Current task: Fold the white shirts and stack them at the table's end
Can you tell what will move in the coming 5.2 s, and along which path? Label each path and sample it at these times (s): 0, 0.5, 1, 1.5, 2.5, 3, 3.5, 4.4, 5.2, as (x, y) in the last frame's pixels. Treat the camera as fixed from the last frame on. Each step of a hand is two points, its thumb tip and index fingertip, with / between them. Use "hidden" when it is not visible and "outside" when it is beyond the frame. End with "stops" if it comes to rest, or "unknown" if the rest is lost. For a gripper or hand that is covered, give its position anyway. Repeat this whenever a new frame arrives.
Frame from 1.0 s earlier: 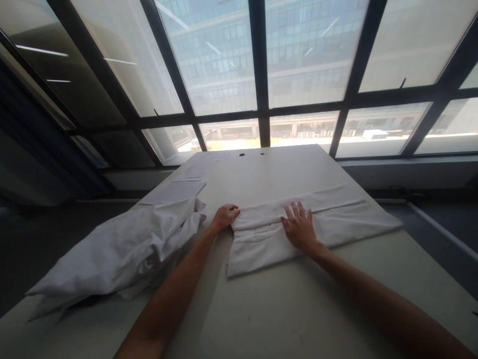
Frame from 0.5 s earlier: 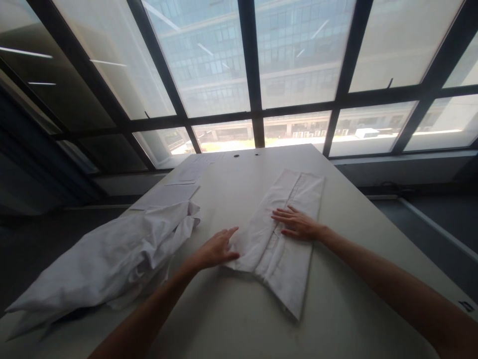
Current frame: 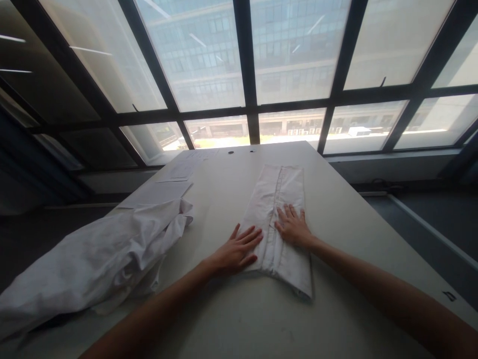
white shirt: (276, 219) (271, 218) (272, 218) (271, 214) (269, 204) (270, 200) (269, 204) (267, 214) (270, 219)
left hand: (259, 260)/(266, 237) (248, 294)/(263, 256) (244, 261)/(261, 257) (251, 251)/(259, 245) (256, 205)/(250, 196) (270, 216)/(272, 204) (277, 228)/(272, 212) (293, 232)/(285, 211) (219, 211)/(212, 208)
right hand: (276, 223)/(277, 209) (297, 268)/(283, 245) (334, 280)/(298, 265) (318, 269)/(299, 258) (291, 196)/(291, 190) (274, 209)/(275, 198) (278, 218)/(278, 203) (280, 202)/(281, 193) (272, 203)/(270, 196)

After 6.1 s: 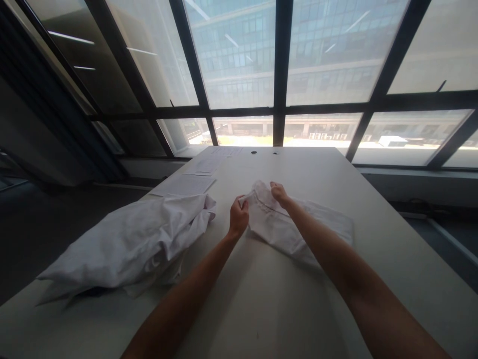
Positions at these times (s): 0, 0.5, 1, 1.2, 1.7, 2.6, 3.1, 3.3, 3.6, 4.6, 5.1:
white shirt: (294, 226) (306, 235) (305, 235) (305, 235) (301, 234) (306, 242) (310, 241) (311, 243) (310, 244) (310, 248) (308, 249)
left hand: (247, 202)/(249, 197) (288, 239)/(303, 233) (277, 245)/(296, 235) (278, 247)/(294, 236) (284, 195)/(283, 195) (271, 215)/(267, 209) (280, 208)/(281, 209) (280, 207)/(281, 207) (282, 208)/(282, 207) (295, 226)/(289, 214) (300, 229)/(288, 213)
right hand: (271, 180)/(266, 185) (299, 188)/(301, 185) (307, 196)/(306, 189) (294, 207)/(297, 197) (290, 213)/(288, 201) (313, 221)/(313, 211) (310, 284)/(298, 264) (307, 288)/(293, 270) (308, 286)/(299, 286) (327, 239)/(313, 226) (322, 247)/(314, 230)

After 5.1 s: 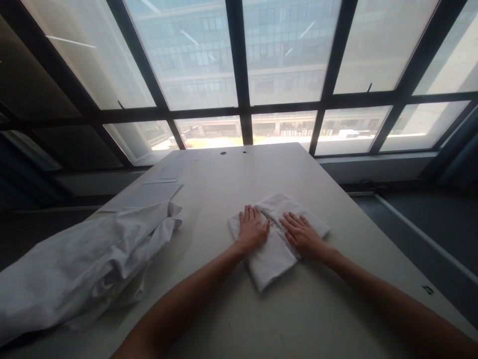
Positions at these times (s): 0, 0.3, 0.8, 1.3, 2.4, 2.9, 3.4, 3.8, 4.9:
white shirt: (276, 237) (279, 239) (279, 237) (278, 239) (282, 235) (281, 234) (264, 235) (259, 244) (262, 244)
left hand: (268, 222)/(257, 208) (274, 229)/(265, 211) (275, 231)/(263, 213) (271, 219)/(268, 205) (284, 222)/(272, 206) (277, 218)/(264, 206) unknown
right hand: (287, 233)/(280, 220) (270, 218)/(264, 208) (261, 203)/(261, 203) (271, 207)/(270, 198) unknown

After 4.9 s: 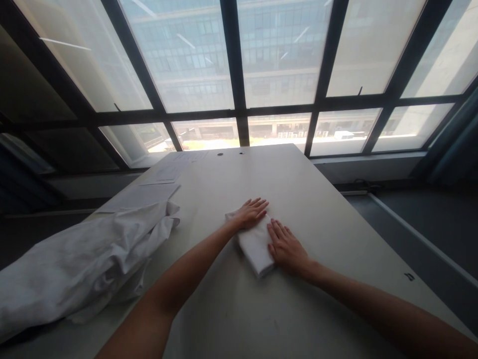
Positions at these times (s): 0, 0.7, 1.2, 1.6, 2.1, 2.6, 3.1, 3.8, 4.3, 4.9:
white shirt: (258, 241) (261, 231) (260, 231) (260, 231) (254, 228) (259, 224) (291, 199) (298, 178) (298, 172) (298, 169)
left hand: (265, 213)/(269, 205) (264, 223)/(268, 211) (250, 218)/(252, 207) (250, 217)/(246, 206) (244, 231)/(245, 216) (241, 245)/(240, 223) (240, 239)/(240, 222) (240, 242)/(242, 228) stops
right hand: (270, 245)/(267, 226) (267, 222)/(265, 209) (276, 215)/(278, 206) (274, 215)/(277, 205) (263, 224)/(264, 210) (264, 237)/(259, 221) (285, 209)/(287, 197) (291, 187)/(294, 180) (295, 181)/(300, 174) (293, 178)/(298, 174)

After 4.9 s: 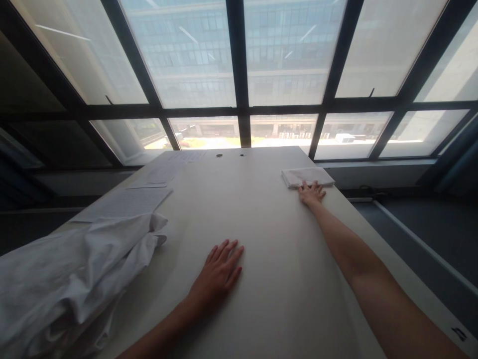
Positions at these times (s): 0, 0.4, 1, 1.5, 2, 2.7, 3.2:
white shirt: (71, 276) (71, 276) (71, 276) (71, 276) (53, 294) (85, 275) (186, 244)
left hand: (240, 267)/(243, 248) (240, 267)/(244, 248) (240, 262)/(239, 241) (233, 264)/(237, 245) (117, 297)/(118, 265) (108, 242)/(116, 251) (234, 260)/(232, 234)
right hand: (300, 186)/(306, 181) (300, 188)/(307, 182) (259, 232)/(259, 218) (235, 254)/(225, 241) (231, 259)/(224, 244) (219, 260)/(220, 229) (238, 246)/(241, 237)

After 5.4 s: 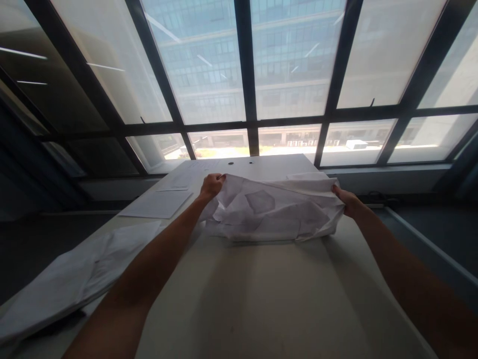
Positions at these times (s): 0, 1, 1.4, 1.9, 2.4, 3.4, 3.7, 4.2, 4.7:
white shirt: (273, 209) (278, 213) (265, 217) (267, 235) (259, 250) (248, 255) (250, 246) (253, 250) (257, 248)
left hand: (225, 176)/(221, 185) (231, 197)/(233, 191) (236, 237)/(241, 226) (227, 200)/(227, 193) (229, 199)/(224, 194) (226, 203)/(228, 198) (210, 207)/(211, 204) (243, 197)/(243, 189) (239, 182)/(236, 178)
right hand: (331, 184)/(326, 189) (335, 193)/(336, 201) (297, 217)/(295, 213) (284, 248)/(282, 252) (280, 235)/(276, 235) (287, 184)/(287, 188) (321, 186)/(320, 191) (287, 194)/(288, 189) (332, 179)/(331, 180)

